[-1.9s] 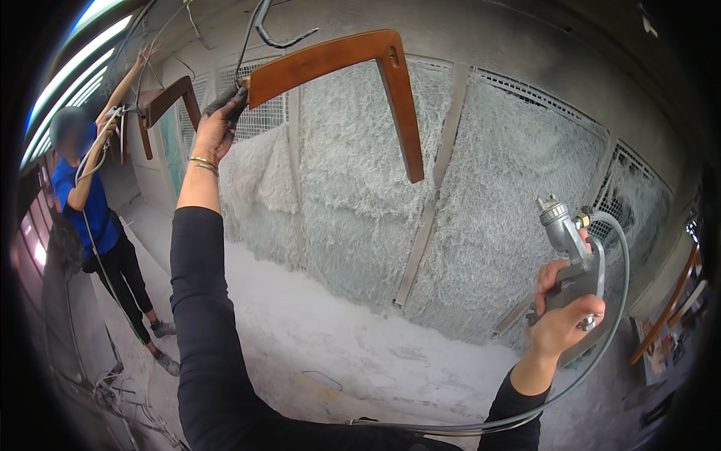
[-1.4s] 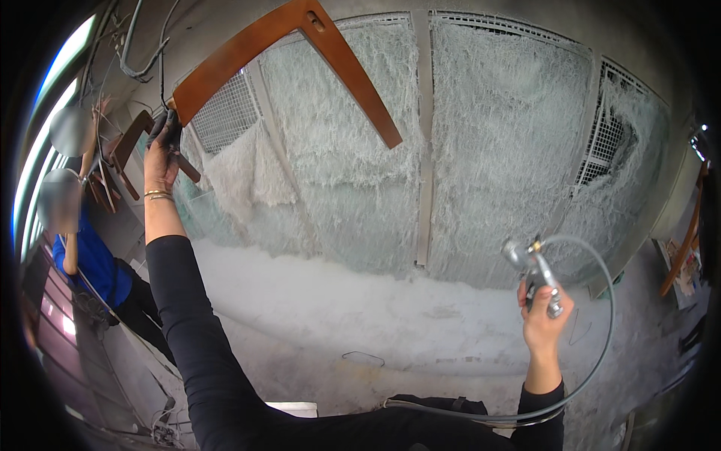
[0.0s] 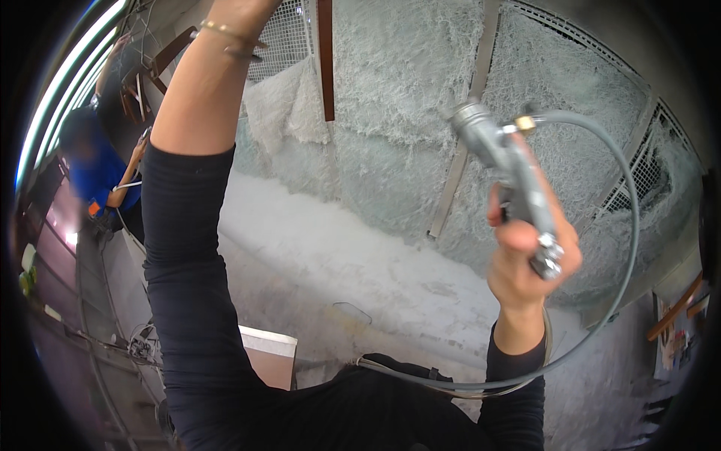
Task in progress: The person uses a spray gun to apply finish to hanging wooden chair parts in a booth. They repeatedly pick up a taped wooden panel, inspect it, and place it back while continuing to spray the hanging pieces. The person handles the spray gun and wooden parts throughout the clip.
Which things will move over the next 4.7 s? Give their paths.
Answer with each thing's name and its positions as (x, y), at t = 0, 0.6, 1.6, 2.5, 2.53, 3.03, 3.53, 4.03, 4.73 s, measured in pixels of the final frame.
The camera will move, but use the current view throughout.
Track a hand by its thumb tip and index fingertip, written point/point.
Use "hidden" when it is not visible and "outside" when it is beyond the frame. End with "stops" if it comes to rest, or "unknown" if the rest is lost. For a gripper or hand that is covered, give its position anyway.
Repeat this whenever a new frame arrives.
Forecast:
metal spray gun with hose: (509, 175) (490, 235) (527, 328) hidden hidden hidden hidden hidden hidden
taped wooden panel: (268, 356) (268, 356) (268, 356) (268, 356) (268, 356) (243, 402) (248, 396) (199, 372) (304, 255)
L-shaped wooden chair part: (326, 51) hidden (168, 69) stops
left hand: outside outside (482, 327)/(479, 339) outside outside (262, 433)/(264, 449) (269, 444)/(271, 448) (221, 427)/(209, 429) (268, 307)/(247, 291)
right hand: (477, 245)/(516, 156) (486, 274)/(495, 216) (542, 318)/(528, 327) (427, 337)/(438, 334) (417, 340)/(429, 337) (366, 337)/(379, 334) (317, 329)/(330, 320) (212, 308)/(204, 274) (355, 227)/(377, 213)

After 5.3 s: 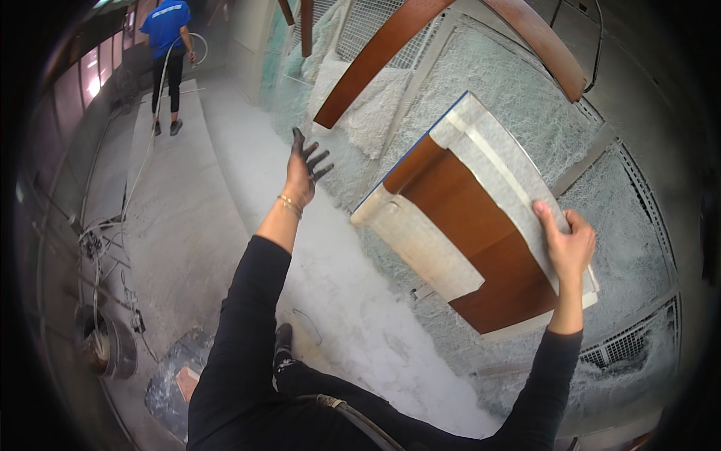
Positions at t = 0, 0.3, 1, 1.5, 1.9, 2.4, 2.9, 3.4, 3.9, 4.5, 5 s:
taped wooden panel: (473, 220) (483, 189) (462, 126) (460, 131) (453, 131) (441, 127) (438, 123) (437, 121) (436, 123) (429, 122) (441, 122)
L-shaped wooden chair part: (406, 23) (441, 16) (457, 56) (462, 64) (453, 73) (447, 73) (442, 67) (443, 63) (440, 65) (447, 67) (450, 59)
left hand: (296, 133)/(312, 138) (324, 121)/(337, 118) (348, 150)/(361, 150) (351, 159)/(362, 154) (352, 157)/(361, 152) (350, 156)/(365, 155) (350, 155)/(364, 153) (350, 156)/(366, 155) (351, 159)/(367, 159) stops
right hand: (536, 206)/(556, 230) (507, 146)/(537, 173) (477, 69)/(516, 98) (487, 69)/(520, 89) (488, 72)/(518, 94) (484, 68)/(508, 86) (479, 64)/(504, 83) (477, 61)/(506, 82) (475, 63)/(506, 85) (477, 68)/(503, 85) (471, 67)/(499, 85)

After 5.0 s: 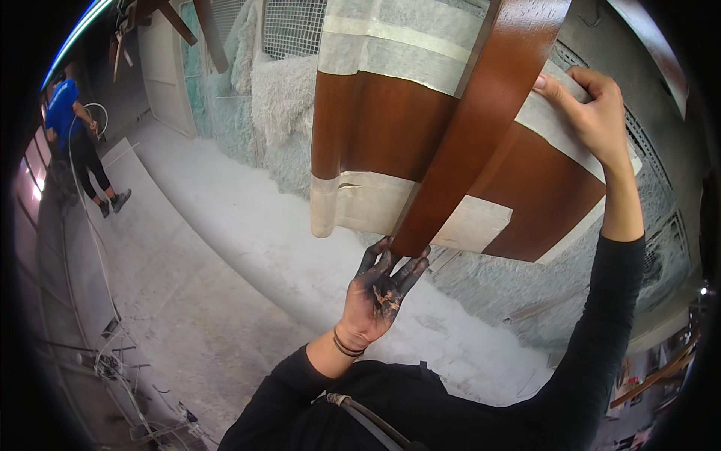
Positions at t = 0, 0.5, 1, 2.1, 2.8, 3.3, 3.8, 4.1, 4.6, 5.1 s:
taped wooden panel: (467, 141) (477, 142) (497, 165) (504, 184) (478, 138) (483, 136) (484, 202) (518, 310) (551, 440) outside
L-shaped wooden chair part: (501, 68) (494, 52) (405, 38) outside outside outside outside hidden hidden hidden
left hand: (386, 254)/(400, 237) (381, 256)/(387, 236) (318, 230)/(325, 210) (266, 157)/(274, 151) (270, 165)/(278, 157) (268, 167)/(279, 159) (241, 167)/(263, 153) (311, 257)/(316, 260) (483, 333)/(482, 331) (602, 408)/(616, 380)
right hand: (537, 81)/(565, 103) (517, 86)/(563, 106) (518, 113)/(555, 125) (523, 144)/(566, 142) (523, 88)/(567, 117) (524, 93)/(562, 119) (482, 169)/(529, 167) (487, 292)/(522, 285) (554, 436)/(563, 447) outside

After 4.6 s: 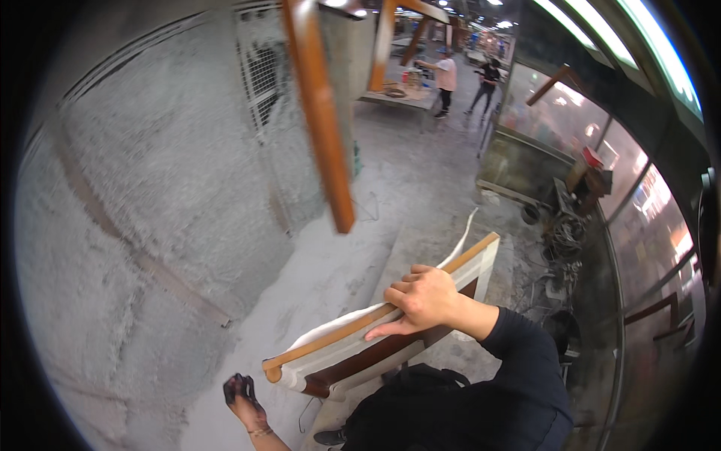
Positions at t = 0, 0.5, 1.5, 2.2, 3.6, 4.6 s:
taped wooden panel: (377, 344) (497, 230) (375, 110) (361, 98) (429, 117) (433, 82)
L-shaped wooden chair part: (310, 68) (300, 61) (280, 78) (287, 76) (256, 5) (256, 5)
L-shaped wooden chair part: (385, 28) (385, 28) (385, 28) (385, 28) (385, 28) (427, 27)
left hand: (236, 382)/(235, 380) (355, 229)/(310, 201) (315, 208)/(296, 194) (325, 215)/(299, 204) (295, 261)/(278, 239) (392, 110)/(378, 103)
right hand: (372, 338)/(406, 308) (487, 218)/(520, 210) (390, 65)/(409, 66) (374, 49)/(387, 51) (428, 103)/(446, 91) (451, 59)/(464, 64)

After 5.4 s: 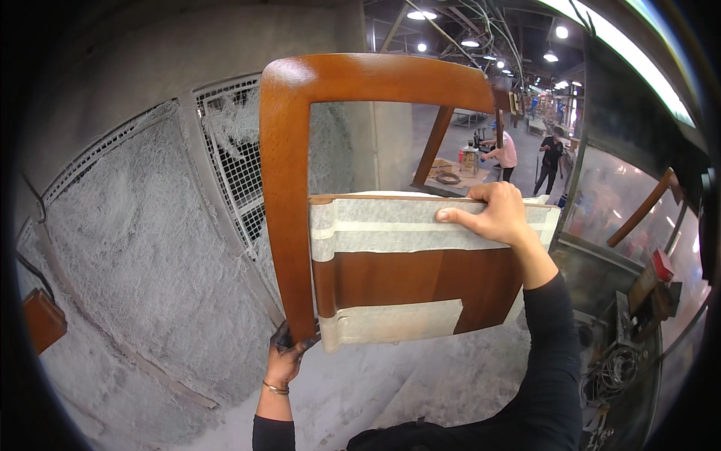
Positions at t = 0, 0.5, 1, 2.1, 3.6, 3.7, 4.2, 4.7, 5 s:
taped wooden panel: (428, 268) (422, 275) (422, 273) (405, 270) (397, 283) (400, 271) (381, 367) outside outside
L-shaped wooden chair part: (287, 107) (294, 123) (297, 111) (276, 241) (318, 306) (313, 298) (217, 374) stops
left hand: (312, 342)/(303, 316) (308, 343)/(299, 316) (304, 340)/(298, 315) (315, 340)/(309, 315) (303, 377)/(283, 351) (304, 374)/(280, 348) (400, 384)/(372, 366) outside outside
right hand: (440, 218)/(478, 215) (436, 217)/(475, 217) (435, 217)/(472, 215) (452, 207)/(484, 214) (448, 207)/(476, 210) (453, 212)/(471, 206) (428, 312)/(444, 285) (394, 421)/(396, 405) outside

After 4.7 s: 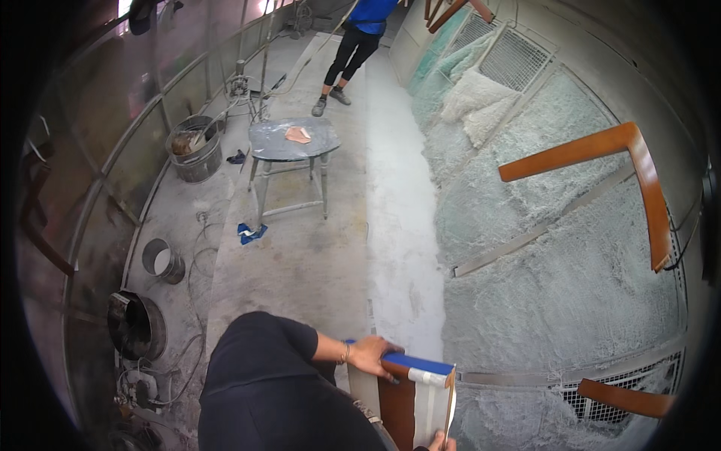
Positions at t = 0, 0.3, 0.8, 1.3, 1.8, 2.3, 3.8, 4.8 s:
taped wooden panel: (408, 404) (380, 311) (320, 146) (297, 158) (289, 151) (294, 138) stops
left hand: (392, 380)/(401, 353) (355, 287)/(349, 261) (286, 132)/(277, 131) (253, 152)/(247, 162) (250, 158)/(251, 169) (272, 190)/(271, 203) (368, 199)/(351, 205) (369, 205)/(362, 210)
right hand: (438, 431)/(440, 439) (443, 371)/(446, 374) (363, 272)/(359, 283) (367, 248)/(365, 260) (363, 311)/(360, 327) (341, 323)/(337, 327) (409, 323)/(398, 328) (397, 266)/(386, 271)

